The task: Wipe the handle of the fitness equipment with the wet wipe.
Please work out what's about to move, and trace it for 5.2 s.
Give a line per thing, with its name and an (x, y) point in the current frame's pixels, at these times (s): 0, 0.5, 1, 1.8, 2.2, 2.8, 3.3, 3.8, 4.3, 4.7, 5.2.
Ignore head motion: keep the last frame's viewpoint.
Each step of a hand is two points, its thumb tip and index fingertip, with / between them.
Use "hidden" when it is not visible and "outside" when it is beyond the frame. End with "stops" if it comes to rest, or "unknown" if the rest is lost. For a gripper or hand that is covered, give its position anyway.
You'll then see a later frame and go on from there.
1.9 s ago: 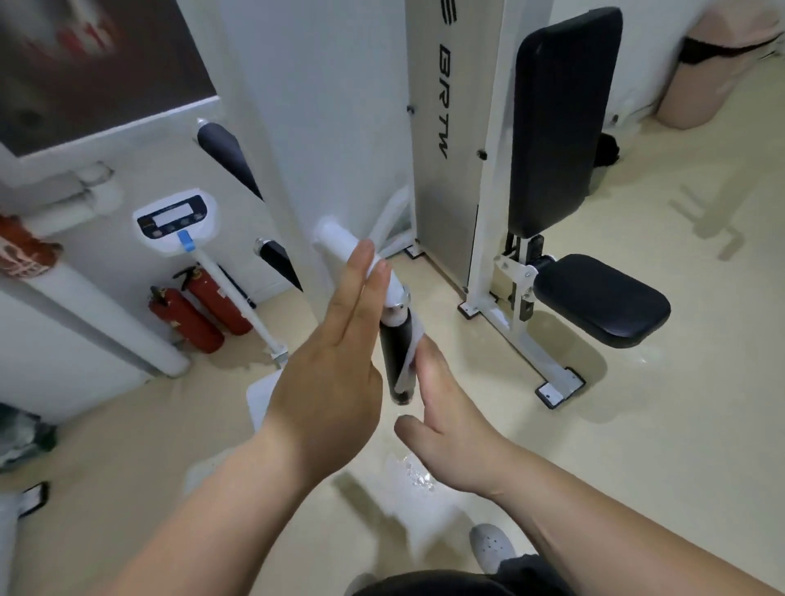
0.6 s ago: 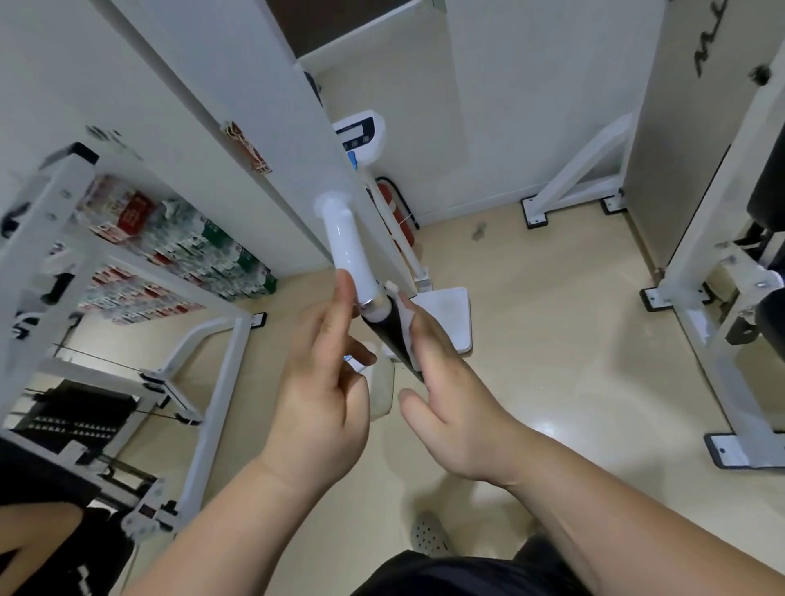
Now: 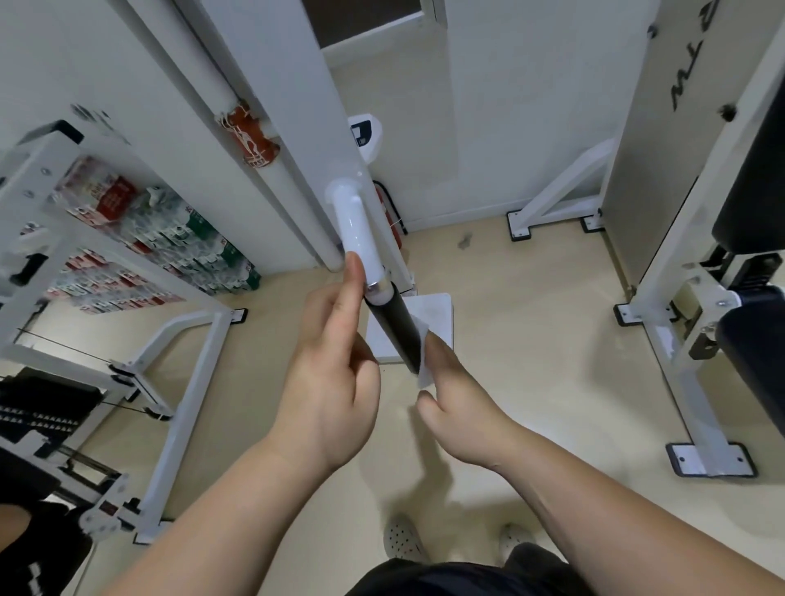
white wet wipe: (423, 354) (392, 326) (406, 354) (398, 309) (402, 329) (397, 303) (401, 318) (397, 320) (391, 315) (396, 361) (431, 387)
left hand: (352, 357)/(348, 259) (401, 353)/(390, 333) (379, 354)/(390, 336) (394, 306)/(409, 270) (399, 321)/(414, 291) (397, 306)/(410, 284) (410, 320)/(414, 298) (409, 321)/(409, 296) (404, 316)/(402, 293) (411, 360)/(409, 362) (448, 388)/(450, 382)
right hand: (429, 392)/(402, 328) (411, 392)/(406, 303) (415, 346)/(390, 262) (409, 359)/(405, 267) (411, 363)/(414, 270) (393, 378)/(406, 270) (391, 382)/(402, 271) (392, 383)/(395, 272) (392, 383)/(391, 272) (415, 372)/(380, 269) (440, 390)/(431, 353)

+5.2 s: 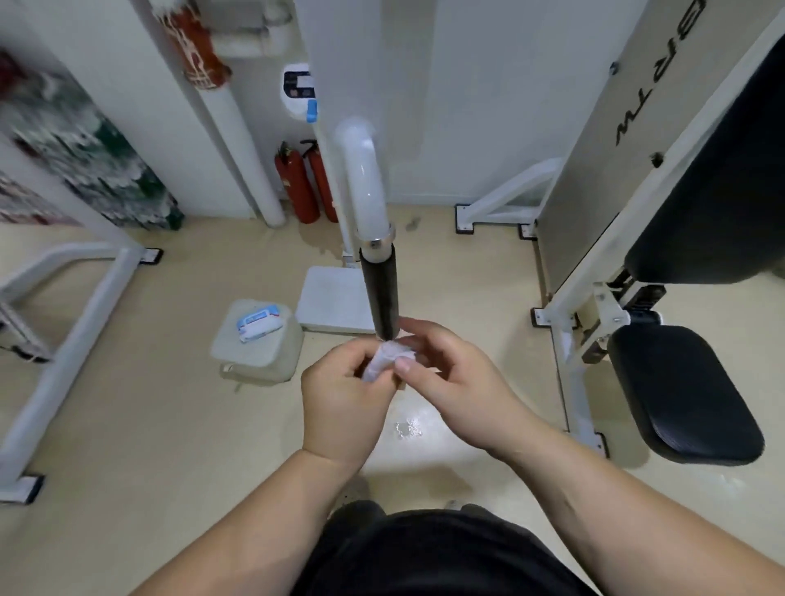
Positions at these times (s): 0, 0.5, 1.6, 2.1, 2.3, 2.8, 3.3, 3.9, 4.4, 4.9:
white wet wipe: (388, 359) (438, 270) (418, 316) (410, 319) (409, 283) (420, 332) (685, 418) outside outside outside
left hand: (402, 361)/(408, 356) (397, 314)/(375, 279) (383, 289)/(385, 283) (388, 286)/(409, 276) (385, 290)/(412, 281) (365, 331)/(369, 334) (682, 405)/(706, 427) outside outside outside
right hand: (397, 362)/(393, 326) (453, 280)/(434, 267) (424, 366)/(423, 292) (415, 374)/(410, 308) (407, 349)/(409, 267) (432, 385)/(422, 325) (692, 481)/(713, 399) outside outside outside

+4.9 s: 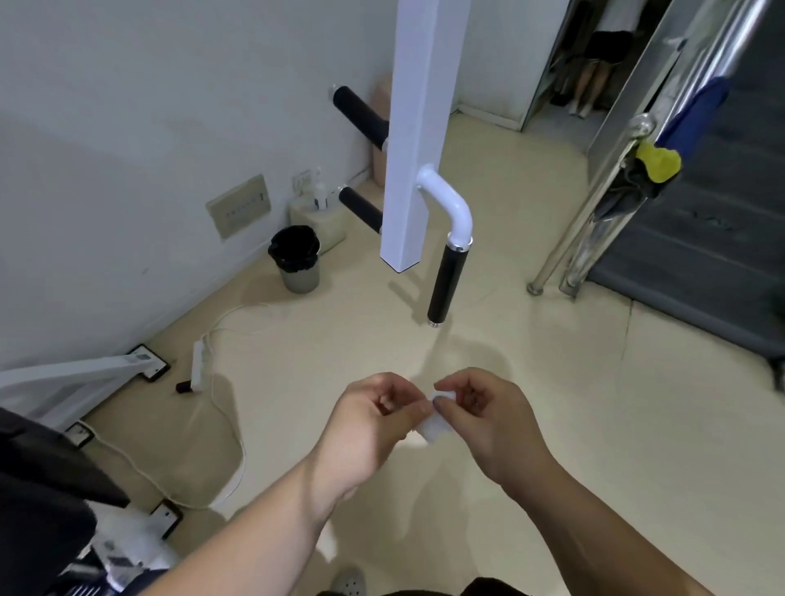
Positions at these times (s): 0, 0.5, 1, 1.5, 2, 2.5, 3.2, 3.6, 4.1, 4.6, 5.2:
white wet wipe: (435, 417) (471, 354) (464, 341) (482, 327) (496, 308) (460, 287) (460, 271) (451, 304) (450, 299) (457, 300) (453, 305)
left hand: (425, 405)/(425, 408) (458, 352)/(454, 350) (453, 352)/(449, 340) (468, 330)/(470, 323) (483, 323)/(488, 305) (450, 301)/(464, 281) (466, 276)/(440, 261) (444, 308)/(439, 285) (446, 302)/(436, 284) (450, 301)/(448, 278) (455, 300)/(450, 296)
right hand: (436, 401)/(436, 394) (467, 348)/(467, 333) (466, 339)/(463, 330) (481, 326)/(472, 322) (508, 301)/(506, 302) (469, 202)/(454, 196) (457, 228)/(445, 221) stops

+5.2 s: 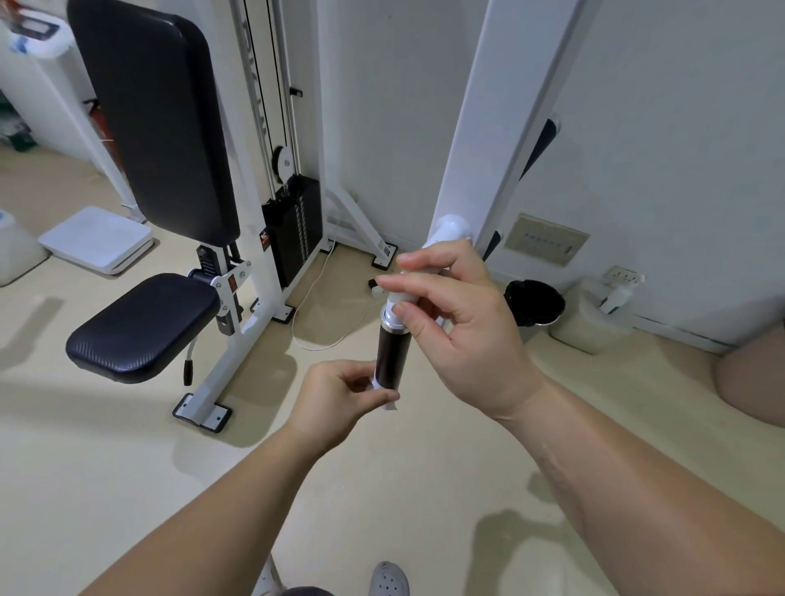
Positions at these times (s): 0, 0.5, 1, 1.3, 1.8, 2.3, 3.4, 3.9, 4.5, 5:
white wet wipe: (383, 393) (375, 381) (374, 381) (377, 404) (413, 430) (418, 381) (384, 371) (386, 369) (406, 349) (407, 348)
left hand: (394, 397)/(394, 385) (393, 389)/(392, 379) (397, 389)/(388, 380) (392, 404)/(377, 409) (413, 421)/(437, 432) (345, 345)/(340, 317) (397, 317)/(401, 312) (401, 317)/(405, 310) (408, 329)/(410, 314) (409, 331)/(413, 312)
right hand: (401, 300)/(383, 276) (398, 297)/(380, 272) (398, 300)/(378, 271) (440, 315)/(415, 284) (411, 432)/(404, 414) (422, 372)/(423, 378) (386, 356)/(387, 344) (389, 358)/(389, 339) (382, 349)/(399, 309) (381, 363)/(392, 323)

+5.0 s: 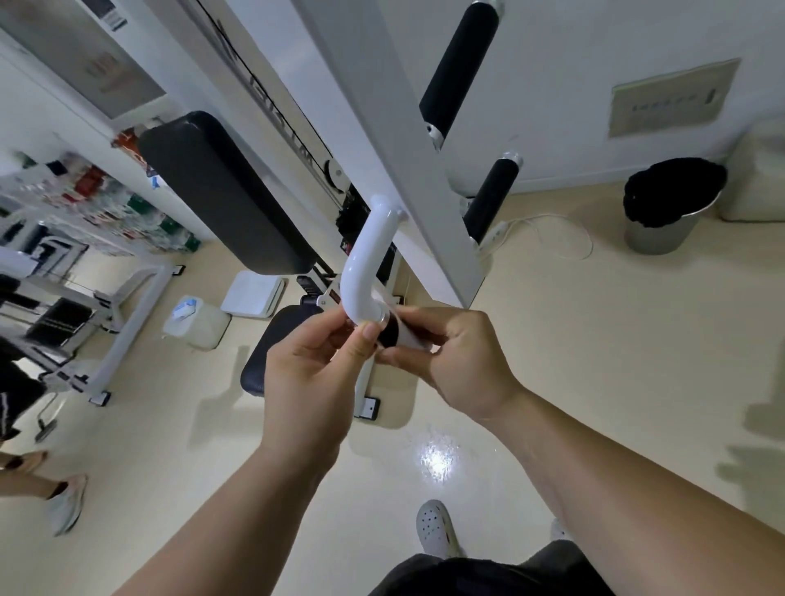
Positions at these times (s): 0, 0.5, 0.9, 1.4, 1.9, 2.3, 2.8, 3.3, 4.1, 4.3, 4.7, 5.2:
white wet wipe: (405, 332) (416, 362) (422, 360) (432, 378) (418, 378) (402, 355) (438, 374) (434, 378) (321, 254) (353, 208) (393, 190) (447, 141)
left hand: (371, 323)/(374, 302) (372, 325)/(373, 302) (369, 324)/(371, 305) (367, 318)/(361, 320) (345, 320)/(330, 314) (362, 318)/(343, 310) (368, 319)/(346, 311) (376, 336)/(349, 322) (316, 245)/(323, 239) (339, 213)/(347, 211) (389, 187)/(384, 195) (448, 122)/(454, 131)
right hand: (380, 355)/(382, 312) (394, 374)/(397, 346) (421, 347)/(402, 322) (439, 377)/(429, 344) (407, 374)/(421, 366) (390, 347)/(405, 323) (420, 374)/(431, 359) (428, 383)/(432, 377) (319, 264)/(330, 242) (347, 235)/(359, 212) (374, 217)/(400, 186) (382, 207)/(399, 187)

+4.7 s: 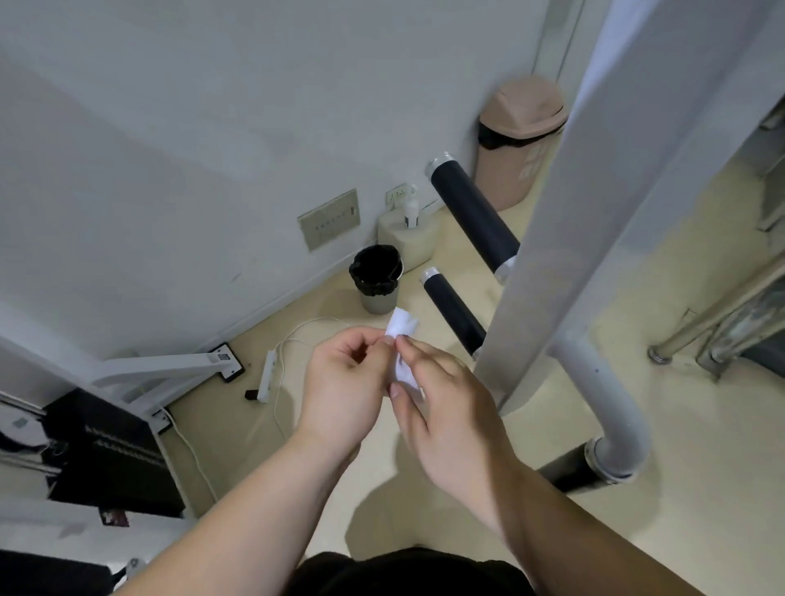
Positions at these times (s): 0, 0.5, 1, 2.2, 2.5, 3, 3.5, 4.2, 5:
white wet wipe: (402, 342) (412, 273) (440, 231) (479, 319) (478, 313) (463, 268) (462, 285) (473, 279) (484, 302)
left hand: (385, 343)/(401, 351) (399, 257)/(410, 262) (418, 226)/(425, 232) (425, 349)/(466, 301) (436, 356)/(480, 307) (425, 325)/(464, 274) (413, 321)/(451, 277) (444, 349)/(470, 283) (503, 368)/(487, 317)
right hand: (401, 383)/(400, 335) (426, 362)/(428, 331) (494, 374)/(545, 343) (508, 390)/(558, 336) (498, 375)/(560, 323) (504, 378)/(564, 317) (504, 383)/(556, 325) (521, 366)/(562, 300) (523, 365)/(566, 301)

